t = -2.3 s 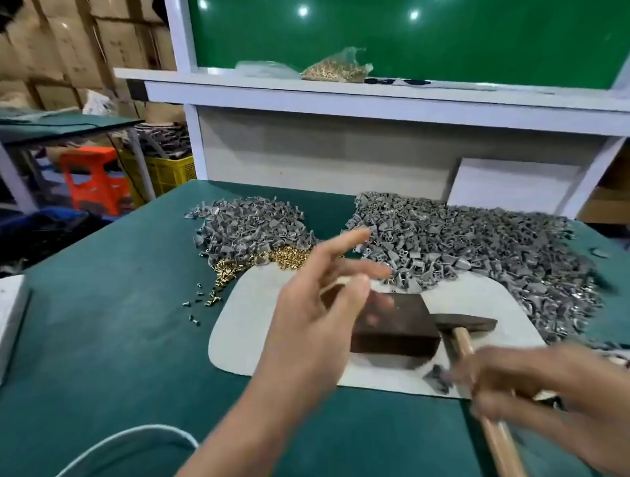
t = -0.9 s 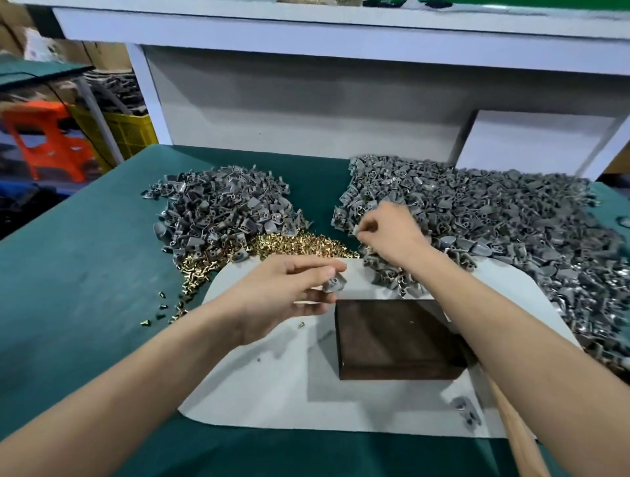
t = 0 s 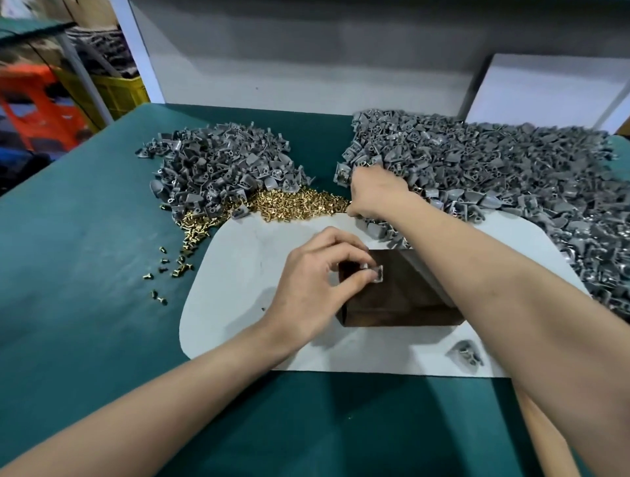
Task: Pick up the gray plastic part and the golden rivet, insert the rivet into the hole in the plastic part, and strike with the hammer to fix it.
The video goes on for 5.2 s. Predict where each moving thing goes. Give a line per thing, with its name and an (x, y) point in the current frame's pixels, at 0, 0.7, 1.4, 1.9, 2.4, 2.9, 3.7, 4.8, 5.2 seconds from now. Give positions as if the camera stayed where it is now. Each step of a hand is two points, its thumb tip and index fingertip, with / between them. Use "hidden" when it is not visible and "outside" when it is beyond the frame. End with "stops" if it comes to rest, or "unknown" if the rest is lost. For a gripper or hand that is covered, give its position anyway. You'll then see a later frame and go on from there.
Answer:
golden rivet: hidden (372, 246) (372, 267) (370, 270) (369, 270) (366, 271) (367, 272) (368, 273) (374, 273)
left hand: (373, 272)/(373, 266) (368, 271)/(376, 264) (366, 262)/(367, 267) (362, 259)/(363, 269) (363, 264)/(363, 271) (361, 263)/(357, 271) (362, 262)/(356, 272) (361, 266)/(357, 274) (365, 266)/(360, 275)
right hand: (354, 207)/(354, 194) (373, 251)/(366, 244) (370, 265)/(369, 263) (366, 264)/(366, 265) (366, 264)/(366, 267) (363, 266)/(363, 270) (363, 265)/(363, 269) (365, 265)/(359, 270) (390, 254)/(379, 251)

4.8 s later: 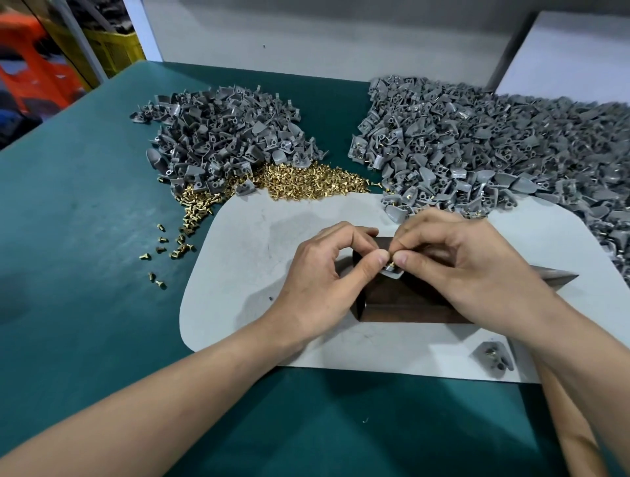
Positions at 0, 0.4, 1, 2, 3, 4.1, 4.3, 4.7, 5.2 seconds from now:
hammer with wooden handle: (551, 384) (551, 384) (560, 362) (565, 313) (533, 306) (577, 305) (571, 302) (586, 308) (590, 272)
gray plastic part: (392, 270) (395, 271) (403, 270) (403, 261) (401, 264) (439, 229) (473, 246) (447, 242) (406, 256)
golden rivet: (391, 265) (397, 264) (402, 267) (404, 259) hidden (438, 219) (471, 235) (446, 236) (405, 255)
left hand: (382, 255)/(376, 265) (386, 257)/(380, 266) (393, 274)/(392, 264) (389, 260)/(393, 261) (391, 263)/(394, 265) (416, 220)/(424, 235) (461, 245)/(465, 262) (434, 245)/(425, 251) (390, 255)/(393, 257)
right hand: (387, 256)/(381, 261) (419, 246)/(407, 241) (521, 373)/(551, 379) (493, 280)/(482, 279) (483, 300)/(451, 238) (521, 256)/(492, 273) (521, 254)/(486, 261) (523, 264)/(505, 286) (497, 275)/(482, 186)

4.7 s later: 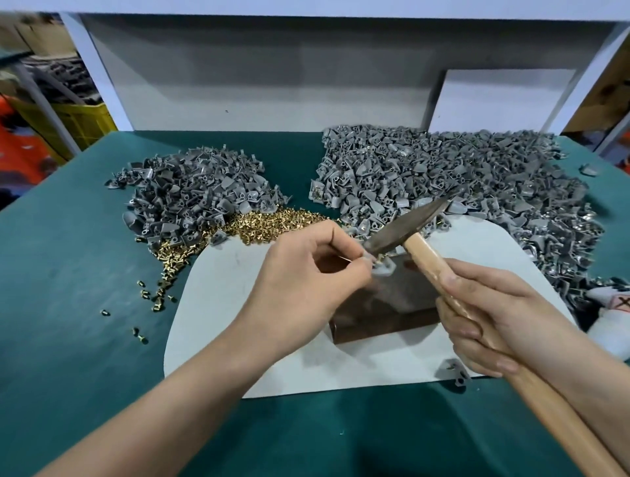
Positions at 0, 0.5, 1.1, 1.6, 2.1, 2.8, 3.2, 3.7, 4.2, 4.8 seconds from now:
hammer with wooden handle: (461, 300) (432, 276) (409, 276) (434, 261) (405, 276) (469, 244) (451, 295) (450, 294) (469, 268) (444, 275)
gray plastic part: (382, 265) (363, 280) (362, 281) (361, 278) (359, 279) (359, 266) (383, 238) (392, 249) (405, 262) (399, 264)
golden rivet: (381, 260) (362, 279) (362, 279) (361, 277) (359, 277) (357, 265) (379, 228) (390, 241) (403, 256) (401, 259)
left hand: (374, 268)/(366, 274) (349, 281)/(351, 282) (352, 283)/(352, 281) (350, 282)/(350, 281) (350, 281)/(349, 281) (349, 266)/(348, 270) (371, 236)/(387, 239) (385, 247)/(399, 253) (408, 262)/(401, 264) (397, 267)/(395, 262)
right hand: (439, 274)/(430, 293) (416, 285)/(389, 221) (407, 287)/(378, 212) (402, 278)/(360, 227) (402, 278)/(360, 227) (447, 223)/(438, 169) (424, 267)/(399, 241) (422, 267)/(398, 245) (414, 270)/(432, 254) (407, 278)/(401, 245)

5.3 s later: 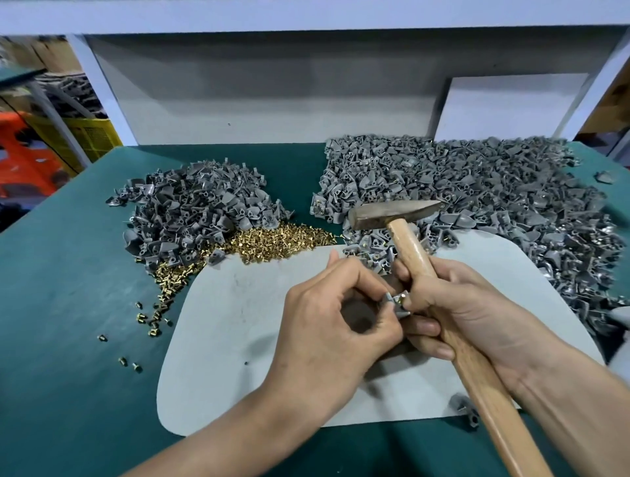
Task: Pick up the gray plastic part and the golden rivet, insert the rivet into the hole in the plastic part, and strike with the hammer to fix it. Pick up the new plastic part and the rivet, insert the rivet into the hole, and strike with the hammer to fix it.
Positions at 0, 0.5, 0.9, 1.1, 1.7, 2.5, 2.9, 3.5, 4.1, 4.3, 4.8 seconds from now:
hammer with wooden handle: (445, 315) (428, 317) (417, 316) (421, 317) (480, 299) (512, 317) (495, 306) (490, 360) stops
gray plastic part: (399, 305) (349, 293) (347, 297) (346, 296) (357, 300) (433, 218) hidden hidden hidden hidden hidden
golden rivet: (400, 298) (349, 291) (347, 295) (347, 294) (357, 298) hidden hidden hidden hidden hidden hidden
gray plastic part: hidden hidden hidden hidden hidden hidden hidden (237, 198) (307, 246) (332, 278) (366, 320)
golden rivet: hidden hidden hidden hidden hidden hidden hidden hidden hidden (348, 210) (377, 299)
left hand: (393, 306)/(387, 306) (352, 297)/(346, 290) (345, 296)/(345, 293) (341, 294)/(344, 296) (351, 297)/(355, 295) (431, 219)/(428, 219) (274, 198)/(276, 174) (235, 194)/(240, 194) (301, 238)/(311, 233) (333, 285)/(340, 267) (365, 325)/(365, 320)
right hand: (404, 314)/(399, 279) (407, 316)/(419, 333) (396, 303)/(402, 323) (401, 310)/(414, 333) (454, 267)/(447, 286) (484, 287)/(477, 287) (454, 319)/(469, 264) (325, 218)/(308, 214) (298, 233)/(301, 230) (347, 216)/(348, 206) (375, 304)/(376, 299)

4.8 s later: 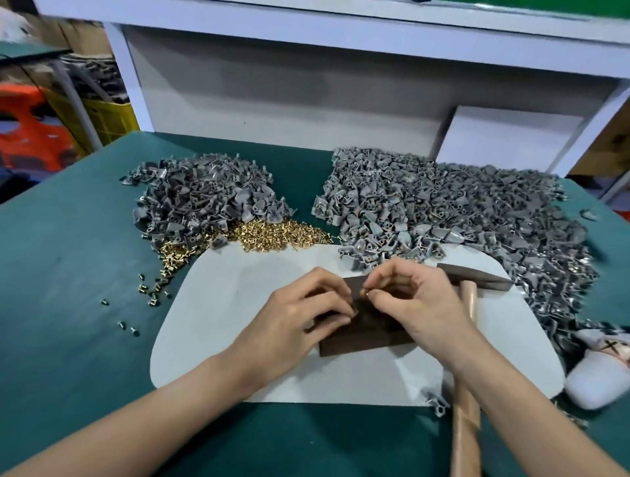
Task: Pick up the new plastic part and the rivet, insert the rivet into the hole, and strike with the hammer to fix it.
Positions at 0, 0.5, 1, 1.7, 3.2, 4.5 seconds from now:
golden rivet: (364, 292) (352, 301) (350, 305) hidden (351, 299) (350, 304)
left hand: (350, 313)/(351, 310) (336, 302)/(345, 285) (337, 302)/(340, 301) (336, 305)/(338, 303) (339, 300)/(340, 294) (341, 307)/(341, 302)
right hand: (362, 298)/(363, 291) (351, 301)/(353, 299) (353, 306)/(353, 303) (346, 310)/(348, 307) (349, 297)/(350, 299) (347, 302)/(351, 304)

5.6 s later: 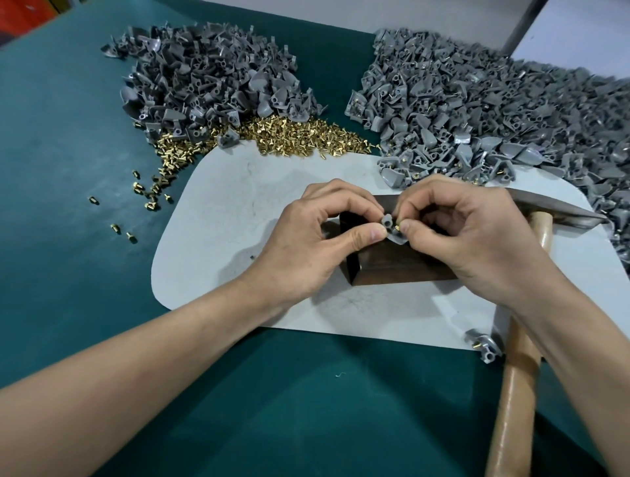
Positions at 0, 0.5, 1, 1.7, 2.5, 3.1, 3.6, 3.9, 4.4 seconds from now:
left hand: (388, 230)/(388, 224) (391, 230)/(392, 225) (393, 232)/(392, 225) (388, 235)/(392, 224) (389, 239)/(387, 238) (389, 225)/(387, 225) (391, 225)/(391, 210) (393, 230)/(393, 212) (384, 223)/(387, 207)

